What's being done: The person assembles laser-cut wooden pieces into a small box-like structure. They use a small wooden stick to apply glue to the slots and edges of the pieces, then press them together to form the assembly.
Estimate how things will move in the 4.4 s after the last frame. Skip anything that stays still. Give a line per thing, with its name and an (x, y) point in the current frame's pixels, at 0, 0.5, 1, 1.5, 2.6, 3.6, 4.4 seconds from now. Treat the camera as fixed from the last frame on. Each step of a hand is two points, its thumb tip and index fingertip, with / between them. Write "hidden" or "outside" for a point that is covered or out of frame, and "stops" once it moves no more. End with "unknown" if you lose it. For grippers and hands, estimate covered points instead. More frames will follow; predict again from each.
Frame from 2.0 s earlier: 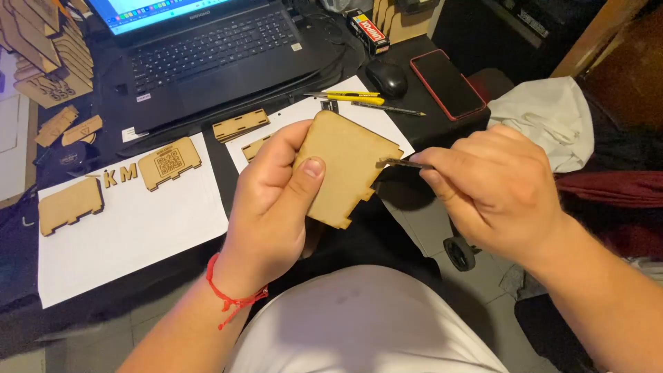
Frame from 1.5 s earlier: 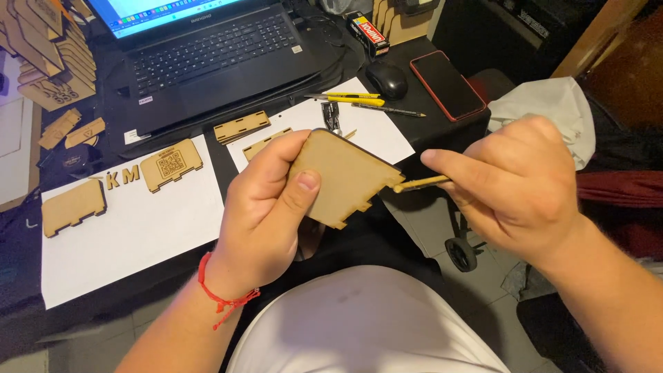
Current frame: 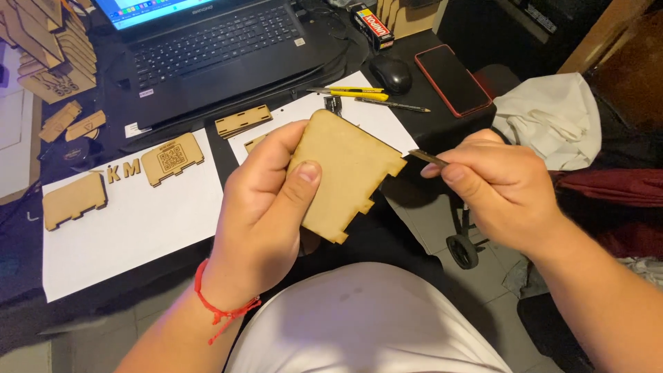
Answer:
tabbed wooden panel with QR code: (346, 174) (349, 174) (344, 179) (343, 180) (342, 178) (336, 159) (332, 159)
thin wooden glue stick: (433, 160) (431, 162) (415, 171) (437, 151) (429, 141) (391, 186) (385, 186)
left hand: (311, 165)/(326, 126) (321, 164)/(339, 137) (319, 168)/(339, 136) (316, 167)/(336, 138) (318, 166)/(337, 139) (311, 147)/(330, 119) (307, 148)/(325, 119)
right hand: (448, 169)/(430, 170) (450, 161)/(443, 154) (437, 172)/(428, 164) (455, 157)/(443, 150) (448, 142)/(439, 138) (409, 189)/(402, 186) (401, 193)/(393, 185)

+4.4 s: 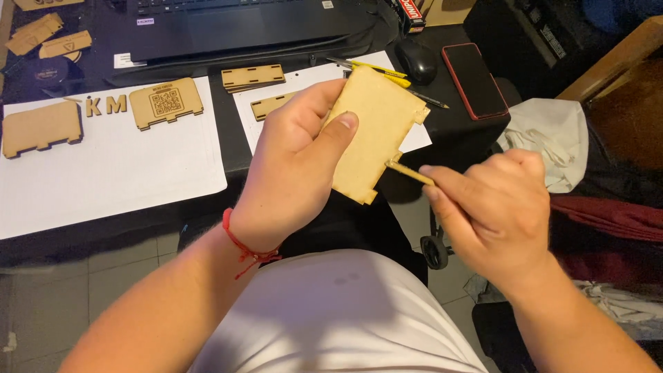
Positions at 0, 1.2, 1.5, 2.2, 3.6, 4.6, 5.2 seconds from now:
tabbed wooden panel with QR code: (372, 134) (376, 126) (376, 123) (312, 38) (409, 56) stops
thin wooden glue stick: (415, 174) (394, 202) (399, 188) (411, 136) (369, 124) (375, 142) (378, 147)
left hand: (349, 115)/(372, 87) (352, 110)/(371, 83) (350, 107)/(373, 83) (294, 29)/(298, 7) (392, 53)/(407, 42) stops
right hand: (433, 184)/(424, 174) (411, 209)/(403, 198) (415, 190)/(407, 181) (418, 152)/(414, 143) (380, 129)/(371, 119) (371, 134)/(360, 143) (371, 135)/(360, 144)

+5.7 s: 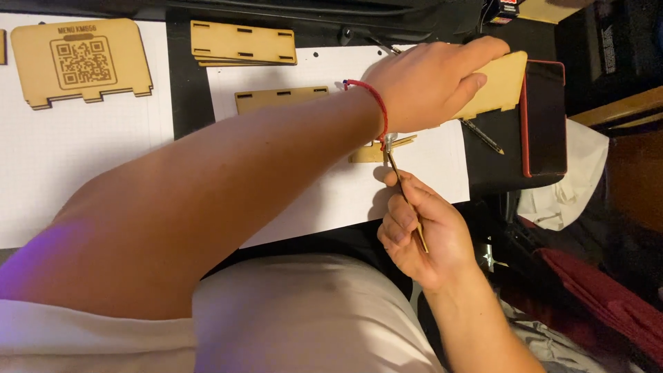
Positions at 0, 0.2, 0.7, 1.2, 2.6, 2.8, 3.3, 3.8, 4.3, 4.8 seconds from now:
tabbed wooden panel with QR code: (495, 85) (495, 85) (496, 85) (497, 85) (497, 82) (499, 82) (490, 82) (528, 47) (600, 125) (656, 344)
thin wooden glue stick: (407, 201) (397, 201) (388, 202) (393, 203) (406, 194) (430, 172) (545, 204) (604, 218) (544, 213) (537, 335)
left hand: (473, 76)/(496, 57) (473, 76)/(496, 57) (471, 77)/(496, 58) (475, 77)/(496, 57) (475, 74)/(498, 54) (478, 75)/(499, 52) (490, 65)/(500, 48) (529, 12)/(543, 2) (610, 85)/(594, 59) unknown
right hand: (404, 182)/(391, 182) (397, 187)/(386, 185) (388, 183)/(378, 184) (390, 185)/(375, 182) (408, 177)/(396, 174) (434, 177)/(422, 172) (549, 212)/(513, 199) (615, 240)/(567, 234) (576, 235)/(555, 214) (580, 350)/(584, 336)

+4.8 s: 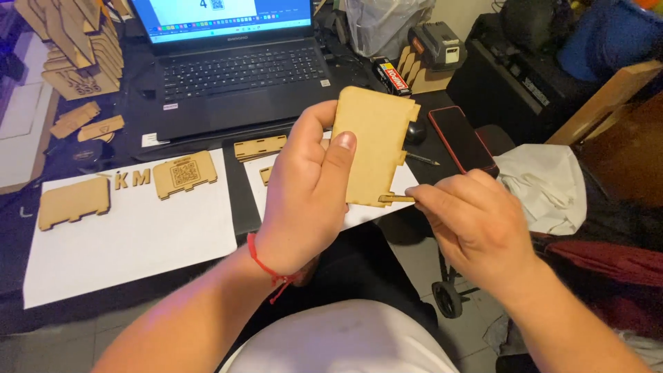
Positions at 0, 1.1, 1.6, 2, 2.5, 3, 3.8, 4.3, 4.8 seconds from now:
tabbed wooden panel with QR code: (372, 146) (350, 180) (352, 183) (352, 181) (353, 182) (322, 167) (323, 169) (320, 167) (330, 177)
thin wooden glue stick: (400, 199) (386, 225) (388, 226) (387, 222) (382, 216) (381, 211) (381, 211) (379, 222) (379, 226)
left hand: (344, 134)/(356, 117) (321, 183)/(317, 145) (326, 192)/(318, 148) (325, 190)/(315, 147) (324, 192)/(321, 151) (296, 163)/(294, 130) (297, 163)/(300, 132) (291, 158)/(295, 128) (300, 171)/(306, 136)
right hand: (423, 200)/(415, 189) (419, 236)/(420, 234) (405, 220)/(405, 250) (407, 217)/(407, 247) (405, 212)/(404, 240) (402, 214)/(394, 220) (400, 214)/(393, 208) (404, 221)/(396, 219) (395, 224)/(385, 219)

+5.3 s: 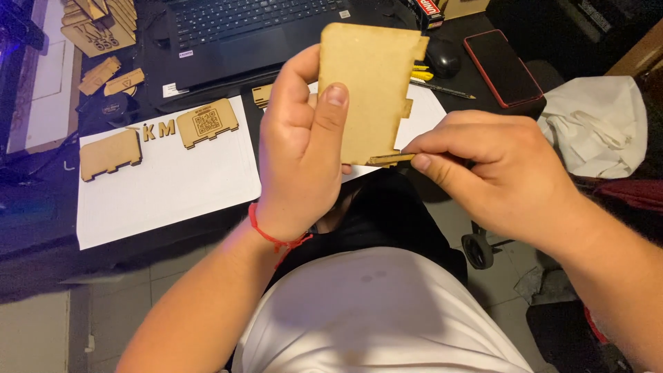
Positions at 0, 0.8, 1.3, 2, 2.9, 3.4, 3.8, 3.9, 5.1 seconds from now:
tabbed wooden panel with QR code: (367, 94) (354, 94) (348, 91) (349, 88) (311, 88) (307, 78) (283, 73) (286, 60) (298, 13)
thin wooden glue stick: (396, 159) (423, 161) (409, 166) (418, 157) (441, 108) (418, 87) (393, 56) stops
left hand: (338, 86)/(344, 58) (328, 81)/(333, 54) (319, 84)/(321, 53) (325, 79)/(329, 54) (288, 81)/(290, 59) (282, 70)/(291, 46) (295, 78)/(264, 71) (297, 57)/(266, 60) outside
right hand: (416, 157)/(406, 151) (443, 166)/(435, 158) (430, 175)/(418, 171) (438, 165)/(428, 158) (449, 116)/(442, 108) (432, 99)/(426, 91) (410, 54)/(405, 22) (373, 46)/outside outside

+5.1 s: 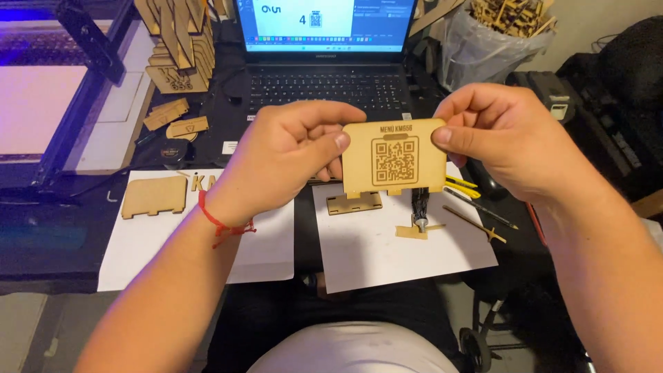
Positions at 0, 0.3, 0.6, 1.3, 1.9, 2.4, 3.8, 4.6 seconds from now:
tabbed wooden panel with QR code: (394, 157) (389, 153) (383, 155) (361, 190) (359, 200) (359, 200) (367, 204) (361, 199)
left hand: (343, 141)/(364, 122) (343, 135)/(357, 126) (339, 138)/(356, 135) (337, 187)/(319, 197) (338, 195)/(333, 204) (339, 197)/(332, 205) (341, 203)/(344, 211) (336, 211)/(342, 208)
right hand: (433, 137)/(437, 129) (420, 135)/(408, 126) (408, 142)/(395, 142) (388, 187)/(393, 184) (385, 197)/(379, 192) (387, 196)/(380, 191) (373, 210)/(380, 208) (377, 207)/(376, 209)

